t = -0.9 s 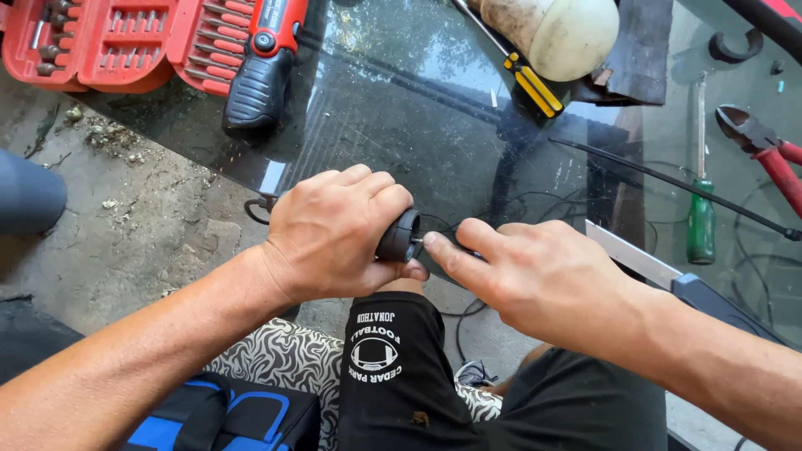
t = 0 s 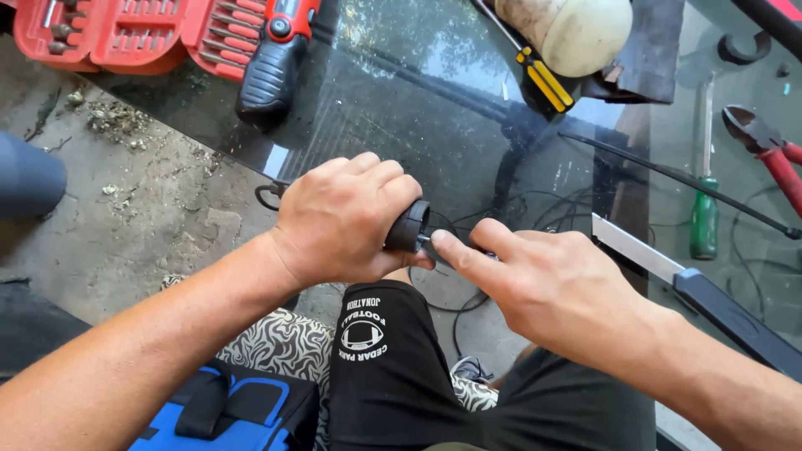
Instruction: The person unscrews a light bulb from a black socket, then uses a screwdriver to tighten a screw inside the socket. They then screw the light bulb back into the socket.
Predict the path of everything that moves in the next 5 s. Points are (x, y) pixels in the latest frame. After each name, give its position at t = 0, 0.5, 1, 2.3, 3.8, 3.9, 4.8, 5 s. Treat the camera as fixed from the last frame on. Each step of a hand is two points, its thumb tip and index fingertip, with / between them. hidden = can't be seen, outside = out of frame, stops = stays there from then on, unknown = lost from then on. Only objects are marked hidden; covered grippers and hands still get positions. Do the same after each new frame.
black bulb socket: (406, 227) (409, 229) (409, 226) (409, 212) (377, 348) (389, 344) (406, 372) (407, 371)
dirty white light bulb: (566, 25) (566, 25) (566, 25) (566, 25) hidden hidden outside outside
clear tester screwdriver with red cap: (427, 238) (427, 240) hidden (443, 220) (551, 182) stops
left hand: (436, 262)/(402, 202) (435, 261)/(401, 206) (441, 256)/(404, 201) (430, 258)/(401, 193) (387, 364)/(377, 334) (399, 365)/(386, 329) (400, 366)/(386, 357) (395, 362)/(383, 357)
right hand: (514, 278)/(447, 240) (498, 286)/(445, 237) (488, 276)/(442, 233) (502, 253)/(458, 222) unknown

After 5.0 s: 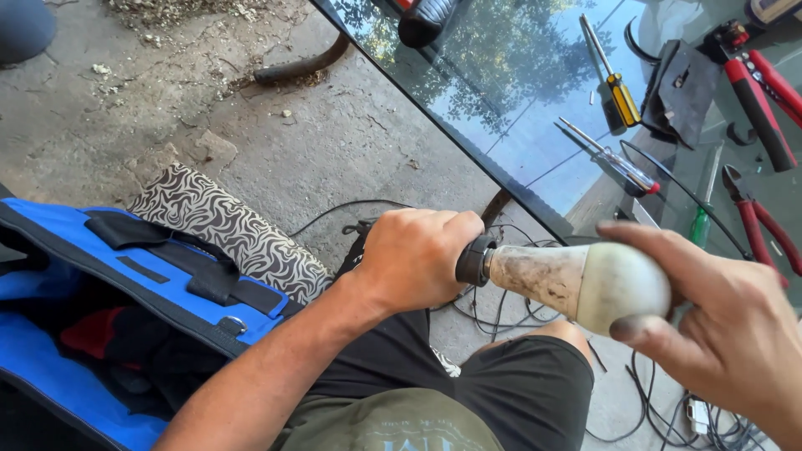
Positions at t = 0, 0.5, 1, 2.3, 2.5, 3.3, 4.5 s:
black bulb socket: (474, 261) (474, 261) (465, 264) (474, 260) (474, 262) (485, 256) (494, 226)
dirty white light bulb: (584, 283) (586, 291) (572, 289) (577, 289) (575, 288) (593, 284) (598, 230)
left hand: (462, 254)/(459, 243) (468, 255)/(465, 245) (463, 258)/(461, 246) (472, 257)/(470, 244) (471, 256)/(468, 245) (479, 251)/(477, 243) (494, 230)/(492, 216)
right hand: (608, 347)/(617, 228) (625, 354)/(628, 223) (623, 364)/(615, 221) (577, 356)/(578, 242) (572, 354)/(581, 236) (580, 354)/(592, 246) (589, 303)/(618, 176)

